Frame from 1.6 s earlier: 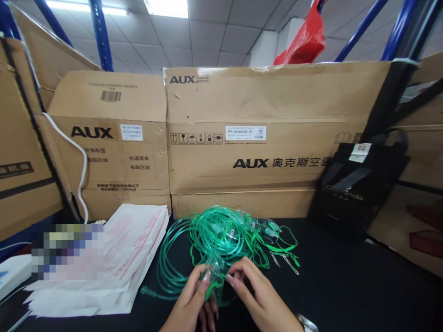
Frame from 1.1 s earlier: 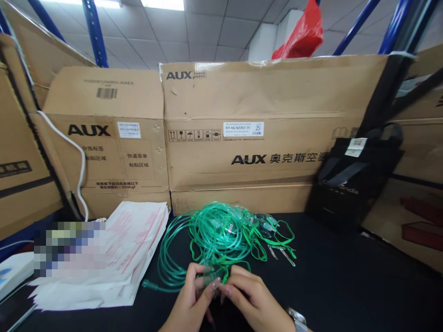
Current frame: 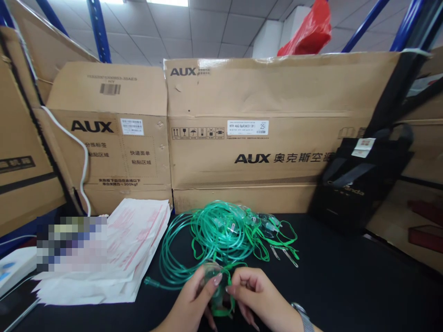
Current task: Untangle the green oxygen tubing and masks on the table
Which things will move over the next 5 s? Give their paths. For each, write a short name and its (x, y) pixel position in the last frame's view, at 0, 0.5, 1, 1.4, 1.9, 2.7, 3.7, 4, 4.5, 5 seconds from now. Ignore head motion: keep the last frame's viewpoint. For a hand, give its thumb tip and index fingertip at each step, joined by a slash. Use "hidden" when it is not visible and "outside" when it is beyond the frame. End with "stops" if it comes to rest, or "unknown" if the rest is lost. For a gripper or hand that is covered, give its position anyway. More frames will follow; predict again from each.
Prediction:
clear oxygen mask with green strap: (217, 286) (212, 277) (211, 278) (212, 282) (204, 267) (218, 288) (227, 316) (219, 300) (215, 301) (217, 295)
left hand: (220, 273)/(224, 271) (214, 266)/(214, 268) (214, 265)/(214, 264) (219, 273)/(220, 273) (204, 254)/(206, 255) (213, 268)/(220, 255) (223, 298)/(236, 283) (214, 270)/(223, 262) (216, 269)/(224, 266) (215, 266)/(223, 262)
right hand: (224, 288)/(235, 296) (223, 318)/(233, 324) (219, 291)/(231, 301) (225, 286)/(236, 307) unknown

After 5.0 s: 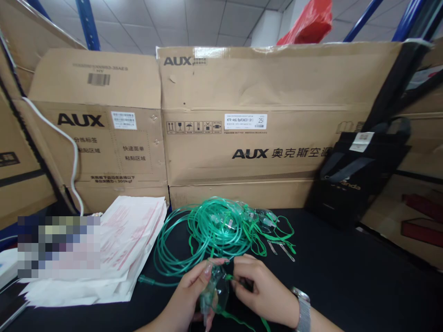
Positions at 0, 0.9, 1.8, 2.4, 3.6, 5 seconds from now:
clear oxygen mask with green strap: (215, 291) (212, 292) (213, 292) (208, 282) (220, 274) (296, 225)
left hand: (213, 263)/(221, 258) (210, 259)/(219, 257) (209, 260)/(218, 257) (203, 253)/(214, 248) (211, 262)/(211, 255) (222, 281)/(210, 290)
right hand: (238, 282)/(245, 291) (231, 290)/(222, 284) (232, 269)/(234, 279) (228, 285)/(230, 287) (242, 252)/(247, 247) (303, 223)/(303, 217)

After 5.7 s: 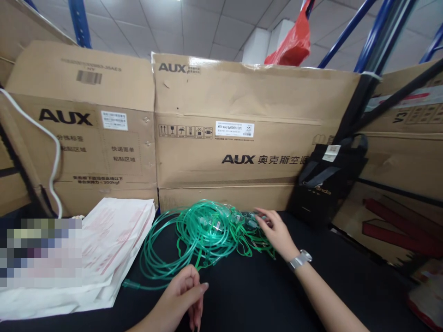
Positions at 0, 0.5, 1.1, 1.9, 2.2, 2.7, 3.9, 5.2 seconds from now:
green oxygen tube: hidden hidden hidden (244, 266) (240, 255) (247, 239) (233, 251) (190, 232)
clear oxygen mask with pale connector: hidden hidden hidden (236, 243) (224, 265) (256, 230) (265, 262) hidden
left hand: (209, 279)/(198, 288) (208, 280)/(198, 288) (209, 281)/(198, 289) (195, 259)/(205, 284) (210, 275)/(203, 293) (207, 275)/(205, 303) (203, 279)/(209, 289) (162, 229)/(165, 248)
right hand: (256, 218)/(253, 212) (244, 223)/(244, 227) (238, 228)/(245, 235) (248, 221)/(250, 233) (229, 243)/(236, 255) (257, 215)/(260, 229) (254, 219)/(252, 220) (238, 234)/(234, 232)

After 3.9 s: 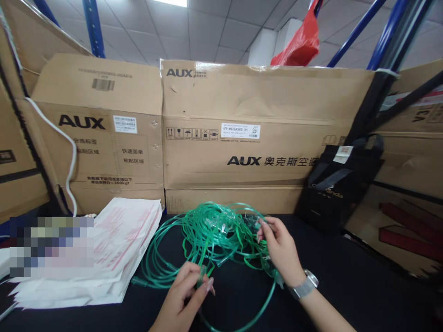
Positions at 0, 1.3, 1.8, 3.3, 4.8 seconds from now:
green oxygen tube: (239, 254) (196, 233) (202, 256) (223, 267) (251, 248)
clear oxygen mask with pale connector: (272, 267) hidden (282, 266) hidden hidden
left hand: (209, 280)/(215, 291) (169, 229)/(172, 247) (175, 232)/(176, 254) (213, 266)/(214, 278) (217, 279)/(217, 258)
right hand: (260, 222)/(258, 223) (243, 236)/(240, 234) (248, 294)/(212, 243) (240, 259)/(234, 246) (271, 226)/(284, 248)

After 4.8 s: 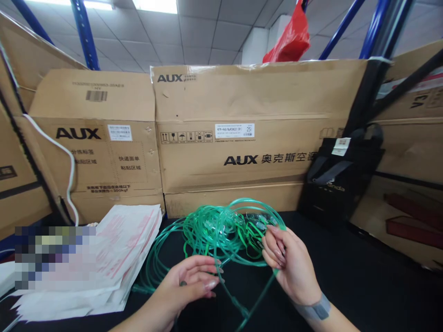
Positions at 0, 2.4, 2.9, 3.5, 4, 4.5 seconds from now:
green oxygen tube: (249, 249) (256, 239) (256, 241) (252, 260) (227, 287) (229, 297)
right hand: (269, 225)/(283, 247) (276, 215)/(290, 236) (276, 218)/(292, 241) (278, 228)/(292, 247) (230, 260)/(247, 269) (223, 284)/(210, 258)

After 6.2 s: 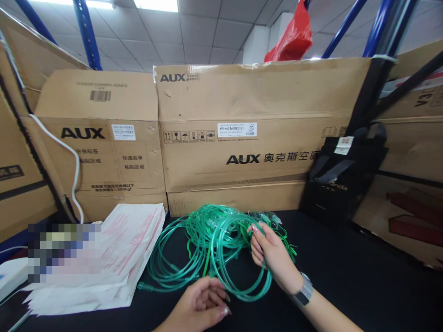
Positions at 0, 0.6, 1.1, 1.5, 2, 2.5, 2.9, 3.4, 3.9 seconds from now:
green oxygen tube: (242, 258) (242, 259) (287, 218) (305, 218) (307, 223) (309, 227) (305, 225) stops
left hand: (227, 311)/(227, 293) (228, 304)/(229, 305) (227, 307)/(229, 307) stops
right hand: (250, 226)/(251, 232) (252, 226)/(251, 230) (301, 198)/(298, 202) (319, 206)/(314, 205) unknown

